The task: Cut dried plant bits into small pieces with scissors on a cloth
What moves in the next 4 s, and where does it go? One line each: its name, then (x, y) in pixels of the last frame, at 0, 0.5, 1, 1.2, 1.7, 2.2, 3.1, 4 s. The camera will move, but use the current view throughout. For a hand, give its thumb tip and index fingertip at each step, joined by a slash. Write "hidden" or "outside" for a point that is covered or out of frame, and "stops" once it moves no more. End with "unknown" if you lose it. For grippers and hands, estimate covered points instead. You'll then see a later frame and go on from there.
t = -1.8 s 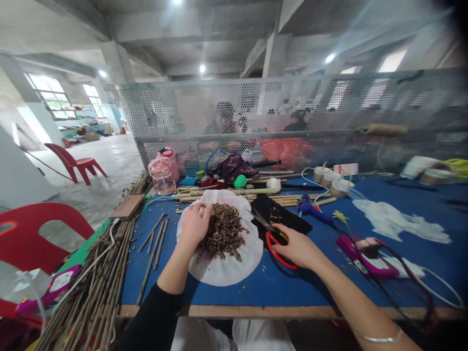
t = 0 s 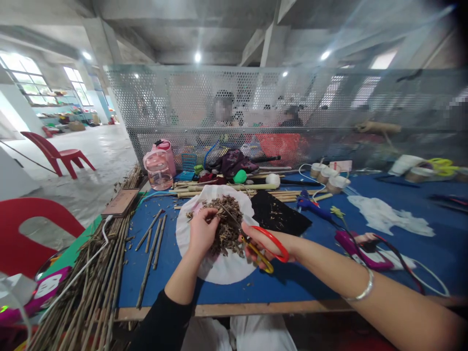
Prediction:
red and yellow handled scissors: (250, 240) (247, 238) (249, 236) (248, 235) (245, 237) (246, 239) (243, 240) (262, 207)
left hand: (217, 217)/(219, 212) (215, 222)/(219, 219) (210, 214)/(211, 213) (217, 214)/(213, 207) (220, 218)/(217, 215) (216, 216)/(214, 211) (219, 218)/(215, 214) (228, 208)/(232, 203)
right hand: (239, 222)/(242, 244) (231, 228)/(248, 245) (240, 221)/(243, 240) (242, 221)/(242, 239) (240, 216)/(236, 240) (236, 222)/(238, 240) (233, 225)/(237, 245) (270, 192)/(250, 207)

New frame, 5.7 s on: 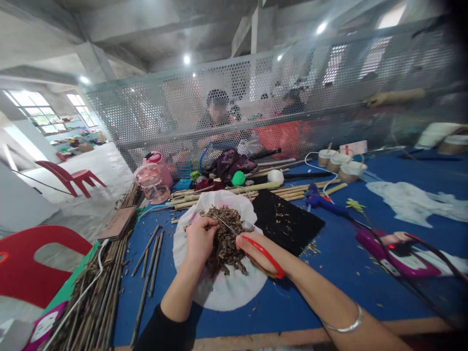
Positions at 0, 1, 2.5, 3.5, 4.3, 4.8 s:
red and yellow handled scissors: (247, 246) (255, 232) (259, 268) (245, 269) (244, 267) (239, 277)
left hand: (216, 226)/(219, 224) (188, 225)/(187, 221) (213, 242)/(209, 229) (207, 251)/(213, 241) (201, 238)/(202, 230) (206, 253)/(210, 246)
right hand: (235, 238)/(245, 253) (256, 219)/(243, 234) (244, 245)/(251, 281) (226, 252)/(239, 273) (230, 243)/(235, 273) (222, 255)/(234, 282)

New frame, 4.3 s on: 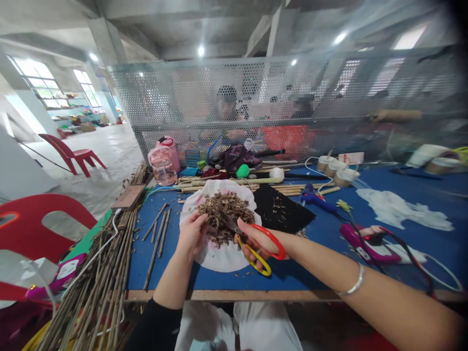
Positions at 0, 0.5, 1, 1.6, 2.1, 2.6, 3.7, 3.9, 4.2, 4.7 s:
red and yellow handled scissors: (245, 237) (241, 242) (239, 242) (280, 245) (279, 242) (265, 224) (251, 199) (259, 196) (262, 194) (256, 197)
pile of dried brown plant bits: (225, 216) (226, 217) (226, 216) (227, 216) (231, 217) (231, 218) (226, 219) (226, 219) (235, 219) (228, 218)
left hand: (207, 215)/(208, 209) (211, 226)/(215, 221) (205, 226)/(209, 221) (235, 218)/(234, 215) (223, 212)/(222, 214) (224, 208)/(220, 212) unknown
right hand: (236, 217)/(236, 242) (229, 223)/(235, 248) (222, 237)/(241, 249) (278, 237)/(269, 243) (280, 237)/(265, 240) (250, 222)/(251, 221) (241, 200)/(239, 195) (253, 191)/(246, 193) (256, 188)/(249, 193) (248, 191)/(244, 195)

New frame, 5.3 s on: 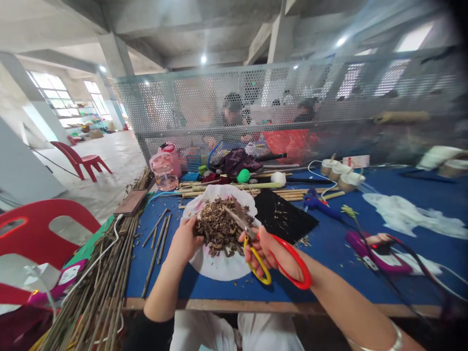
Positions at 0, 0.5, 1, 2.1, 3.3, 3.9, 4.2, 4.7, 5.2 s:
red and yellow handled scissors: (256, 240) (247, 256) hidden (247, 246) (243, 244) (251, 246) (255, 255) (241, 239) (237, 227)
left hand: (200, 237)/(200, 219) (216, 228)/(214, 218) (221, 231)/(222, 229) (222, 223)/(217, 222) (224, 225)/(220, 226) (217, 220)/(213, 216) (212, 213)/(208, 213) (219, 220)/(215, 219) (220, 206)/(220, 201)
right hand: (259, 226)/(244, 242) (236, 234)/(236, 261) unknown

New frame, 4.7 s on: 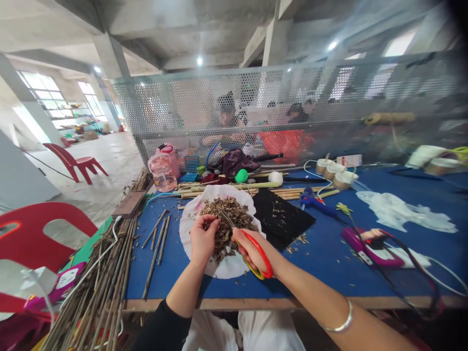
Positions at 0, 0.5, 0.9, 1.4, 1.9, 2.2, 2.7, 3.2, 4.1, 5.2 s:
red and yellow handled scissors: (241, 238) (237, 226) (234, 219) (232, 220) (231, 221) (232, 220) (232, 222) (232, 221) (251, 216) (259, 204)
left hand: (219, 220)/(215, 219) (219, 206)/(220, 201) (216, 202)/(210, 202) (223, 207)/(221, 207) (222, 207)/(220, 207) (222, 207)/(219, 203) (220, 206)/(210, 197) (215, 205)/(201, 196) (224, 212)/(223, 205) (253, 226)/(255, 231)

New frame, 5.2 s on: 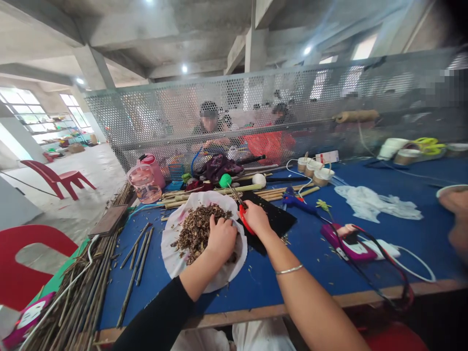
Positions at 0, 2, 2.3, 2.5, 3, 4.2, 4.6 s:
red and yellow handled scissors: (242, 208) (234, 218) (227, 229) (221, 228) (235, 217) (246, 209) (247, 208)
pile of dried brown plant bits: (203, 232) (208, 238) (208, 237) (209, 238) (212, 236) (204, 234) (210, 237)
left hand: (234, 232)/(238, 237) (201, 210)/(204, 209) (201, 214)/(199, 209) (200, 215)/(195, 210) (196, 219)/(202, 215) (229, 222)/(230, 228) (207, 220)/(202, 208)
right hand: (240, 211)/(242, 207) (223, 225)/(232, 224) (213, 235)/(219, 229) (207, 230)/(220, 234) (225, 219)/(235, 227) (251, 210)/(242, 207) (240, 211)/(242, 205)

